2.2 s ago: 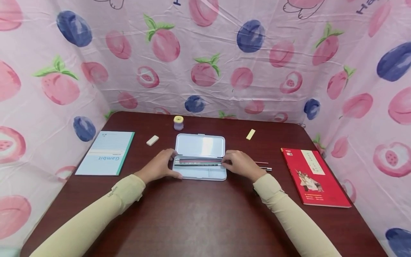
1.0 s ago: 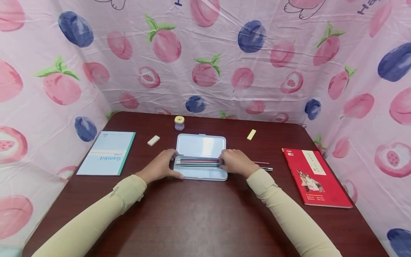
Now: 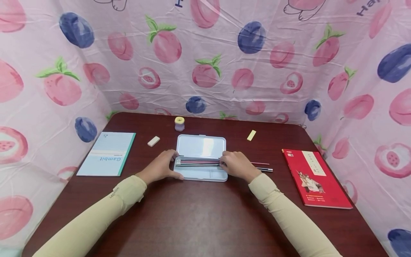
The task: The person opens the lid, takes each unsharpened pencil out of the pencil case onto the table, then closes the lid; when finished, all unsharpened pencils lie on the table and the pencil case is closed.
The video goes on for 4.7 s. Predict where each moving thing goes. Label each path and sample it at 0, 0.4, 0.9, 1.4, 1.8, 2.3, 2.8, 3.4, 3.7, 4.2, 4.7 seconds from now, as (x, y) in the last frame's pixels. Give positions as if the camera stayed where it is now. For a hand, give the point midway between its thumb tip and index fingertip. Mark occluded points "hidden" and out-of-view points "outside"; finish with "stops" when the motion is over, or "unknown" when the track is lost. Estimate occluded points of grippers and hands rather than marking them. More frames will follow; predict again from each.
dark brown pencil: (201, 166) (202, 165) (208, 164) (216, 164) (220, 165) (223, 165) (228, 165) (233, 166) (235, 166) (240, 167) (246, 169)
right hand: (225, 165) (227, 164) (233, 165) (239, 165) (243, 166) (245, 166) (250, 168) (255, 170) (258, 171) (263, 172) (269, 174)

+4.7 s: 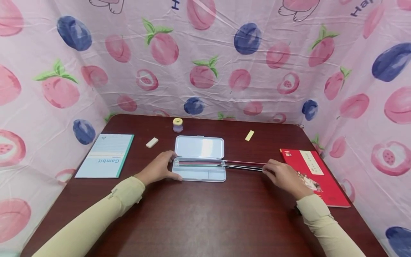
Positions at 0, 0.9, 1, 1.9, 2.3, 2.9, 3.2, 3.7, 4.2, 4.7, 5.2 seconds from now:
right hand: (267, 174) (276, 177) (276, 177) (274, 178) (267, 172) (232, 166) (225, 166) (222, 167) stops

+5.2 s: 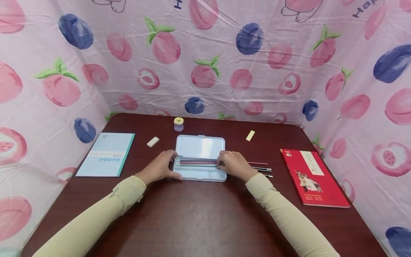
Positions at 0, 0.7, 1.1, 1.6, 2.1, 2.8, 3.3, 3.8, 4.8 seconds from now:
green pencil: (198, 166) (199, 166) (199, 165) (200, 165) (203, 165) (215, 167) (223, 170) (230, 171) (241, 174)
right hand: (222, 167) (223, 166) (223, 166) (224, 165) (229, 165) (239, 170) (246, 174) (252, 175) (263, 179)

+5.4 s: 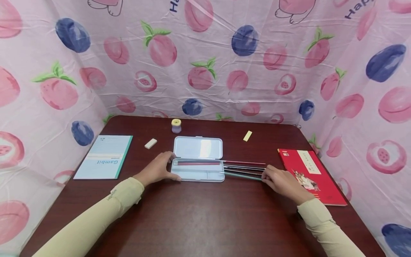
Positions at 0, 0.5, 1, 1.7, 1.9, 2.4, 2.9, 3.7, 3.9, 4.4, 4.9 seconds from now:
right hand: (267, 181) (270, 181) (273, 182) (265, 178) (253, 173) (224, 165) (219, 166) stops

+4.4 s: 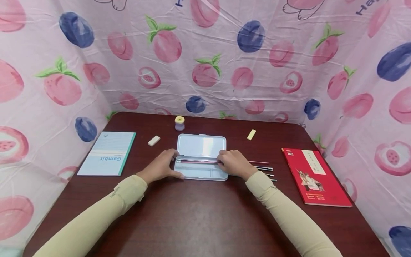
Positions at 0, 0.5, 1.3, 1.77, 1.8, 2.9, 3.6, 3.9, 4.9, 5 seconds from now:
red pencil: (202, 162) (203, 162) (213, 165) (219, 168) (219, 168) (232, 175) (239, 178) (242, 179) (250, 184) (251, 184)
right hand: (223, 164) (224, 164) (236, 168) (243, 171) (243, 171) (256, 180) (262, 182) (265, 184) (275, 188) (275, 189)

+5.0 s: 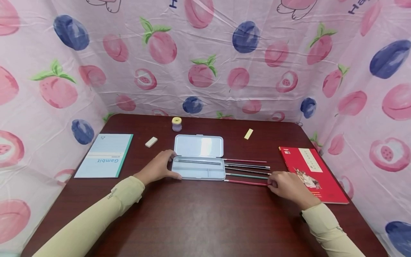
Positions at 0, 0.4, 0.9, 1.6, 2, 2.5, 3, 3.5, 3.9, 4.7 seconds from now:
dark blue striped pencil: (198, 162) (198, 162) (198, 162) (198, 162) (198, 162) (198, 162) (199, 162) (199, 162) (200, 164) (213, 170)
right hand: (273, 187) (273, 187) (267, 181) (232, 164) (223, 163) (220, 164) (220, 164) (221, 163) (223, 163) (239, 171)

